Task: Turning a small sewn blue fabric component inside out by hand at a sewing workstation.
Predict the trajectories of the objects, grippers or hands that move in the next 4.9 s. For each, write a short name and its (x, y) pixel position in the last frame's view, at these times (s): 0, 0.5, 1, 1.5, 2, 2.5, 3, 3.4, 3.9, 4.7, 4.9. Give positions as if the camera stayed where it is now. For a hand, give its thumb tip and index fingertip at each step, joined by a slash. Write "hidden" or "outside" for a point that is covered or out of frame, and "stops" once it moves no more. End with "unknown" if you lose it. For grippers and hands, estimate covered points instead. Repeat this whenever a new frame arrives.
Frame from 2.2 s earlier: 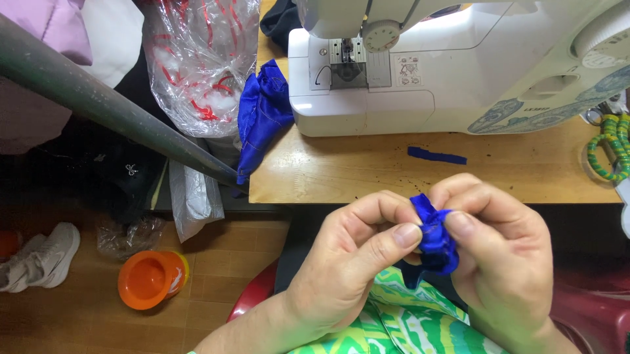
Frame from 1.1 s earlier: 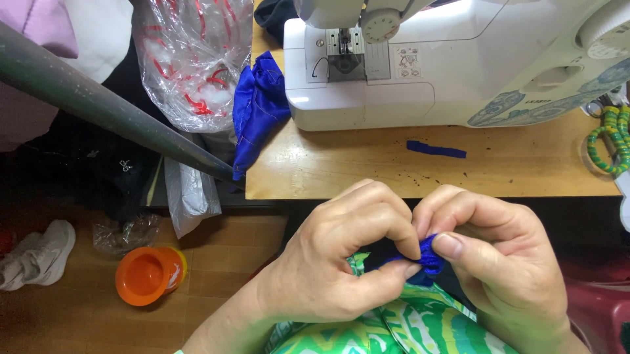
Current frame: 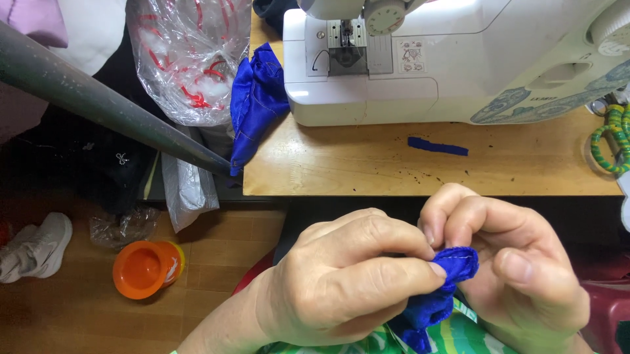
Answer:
small sewn blue satin fabric piece: (435, 293) (435, 298) (439, 297) (439, 296) (411, 240) (395, 225) (404, 202) (396, 211) (394, 224) (404, 245) (401, 236)
left hand: (418, 281)/(441, 273) (415, 282)/(438, 282) (421, 284)/(453, 275) (418, 280)/(437, 282) (396, 226)/(420, 226) (381, 184)/(383, 186) (396, 182)/(385, 141) (394, 194)/(379, 172) (408, 207)/(394, 156) (426, 222)/(413, 178) (429, 221)/(423, 183)
right hand: (506, 264)/(461, 265) (474, 249)/(453, 280) (479, 257)/(453, 276) (480, 257)/(452, 276) (419, 245)/(415, 209) (420, 202)/(434, 191) (426, 170)/(446, 164) (403, 202)/(440, 201) (394, 195)/(434, 211) (409, 203)/(459, 249) (408, 219)/(452, 237)

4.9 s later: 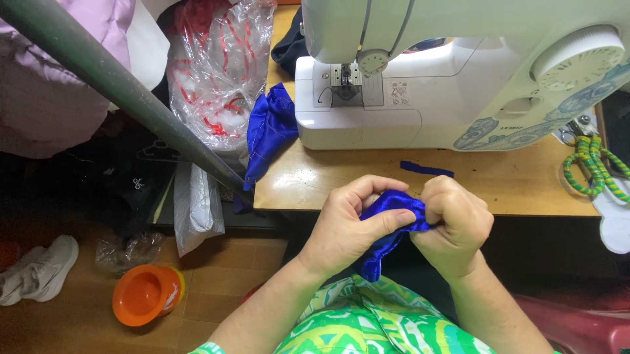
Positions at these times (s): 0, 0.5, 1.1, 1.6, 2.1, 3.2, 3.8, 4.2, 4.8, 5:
small sewn blue satin fabric piece: (390, 228) (391, 220) (397, 214) (399, 214) (382, 213) (387, 213) (376, 206) (386, 180) (388, 194) (390, 184)
left hand: (413, 215)/(408, 186) (398, 198)/(391, 188) (401, 201)/(393, 193) (399, 197)/(392, 188) (383, 172)/(384, 170) (404, 167)/(399, 168) (405, 165)/(399, 165) (389, 147)/(386, 140) (405, 172)/(394, 177) (398, 162)/(389, 170)
right hand: (393, 209)/(432, 229) (401, 195)/(410, 193) (410, 181)/(428, 188) (412, 182)/(430, 201) (395, 196)/(419, 193) (393, 198)/(401, 194) (387, 210)/(382, 214) (385, 199)/(379, 205) (396, 210)/(385, 215) (399, 193)/(385, 191)

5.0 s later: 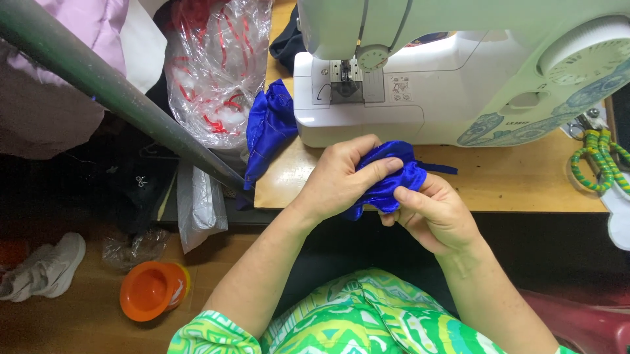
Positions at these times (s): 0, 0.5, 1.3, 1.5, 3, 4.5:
small sewn blue satin fabric piece: (390, 183) (393, 199) (396, 199) (404, 207) (416, 178) (372, 178)
left hand: (398, 161)/(389, 169) (414, 172)/(403, 177) (418, 171)/(408, 181) (427, 185)/(410, 195) (370, 202)/(377, 200) (382, 186)/(361, 149)
right hand: (399, 192)/(385, 190) (394, 207)/(391, 230) (409, 214)/(386, 214) (423, 221)/(399, 240) (433, 216)/(412, 214) (398, 189)/(378, 185)

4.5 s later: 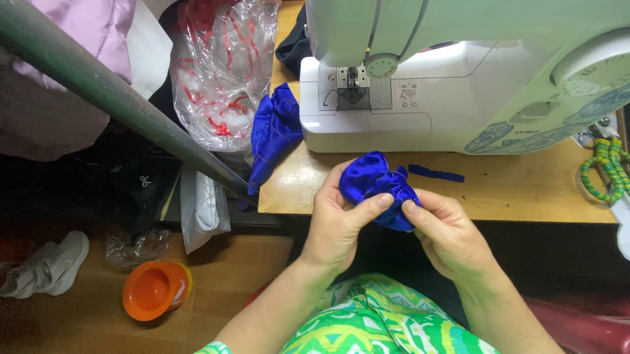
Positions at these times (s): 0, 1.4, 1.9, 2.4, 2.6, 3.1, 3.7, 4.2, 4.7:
small sewn blue satin fabric piece: (379, 189) (411, 212) (416, 217) (424, 207) (421, 212) (422, 203) (437, 204) (442, 200) (429, 206)
left hand: (389, 198)/(368, 159) (407, 221)/(406, 192) (384, 200)/(390, 197) (407, 221)/(410, 209) (410, 220)/(408, 205) (405, 215)/(398, 220) (415, 212)/(416, 195) (412, 214)/(426, 185) (417, 207)/(418, 191)
right hand: (405, 201)/(385, 195) (417, 225)/(401, 200) (424, 215)/(402, 211) (414, 229)/(410, 203) (426, 209)/(413, 204) (431, 209)/(382, 178) (436, 211)/(425, 198) (415, 210)/(425, 188) (417, 232)/(405, 206)

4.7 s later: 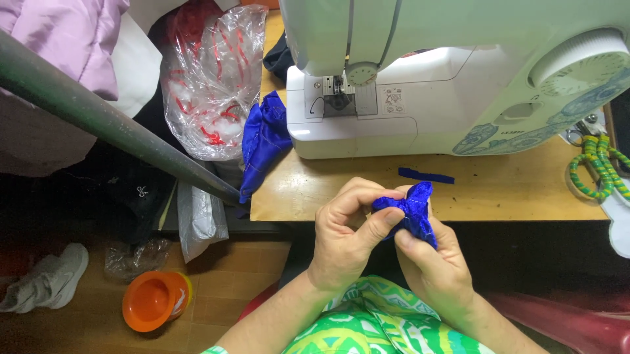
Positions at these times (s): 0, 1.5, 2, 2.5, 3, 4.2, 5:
small sewn blue satin fabric piece: (412, 210) (377, 193) (369, 196) (385, 207) (372, 219) (383, 217) (384, 225)
left hand: (398, 212)/(400, 196) (361, 207)/(375, 204) (377, 197)/(374, 194) (378, 204)/(385, 210) (383, 216)/(376, 230) (380, 215)/(390, 231) (394, 257)/(384, 257)
right hand: (403, 236)/(390, 211) (390, 205)/(390, 199) (373, 222)/(379, 224) (400, 192)/(396, 190) (386, 210)/(370, 202) (401, 209)/(397, 201) (395, 208)/(391, 200)

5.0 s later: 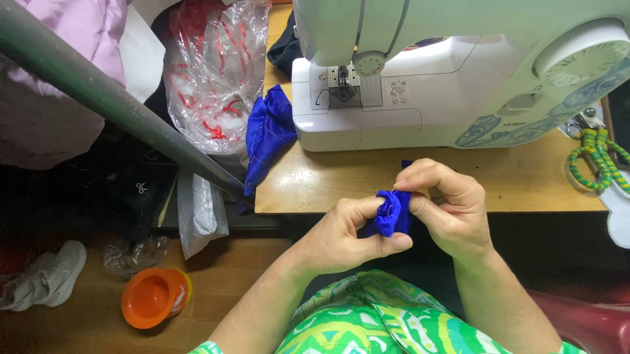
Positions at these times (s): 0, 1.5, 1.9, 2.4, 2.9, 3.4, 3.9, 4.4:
small sewn blue satin fabric piece: (392, 212) (386, 195) (381, 198) (388, 198) (381, 189) (382, 190) (385, 189) (387, 188)
left hand: (403, 243)/(392, 243) (397, 203)/(404, 195) (387, 197)/(395, 195) (392, 200)/(400, 199) (385, 194)/(390, 192) (387, 187)/(391, 188) (388, 188)/(392, 193) (385, 197)/(390, 197)
right hand: (402, 196)/(398, 188) (402, 177)/(394, 175) (401, 183)/(394, 183) (406, 179)/(401, 179) (407, 174)/(400, 173) (403, 182)/(399, 179) (408, 178)/(404, 176) (422, 172)/(414, 168)

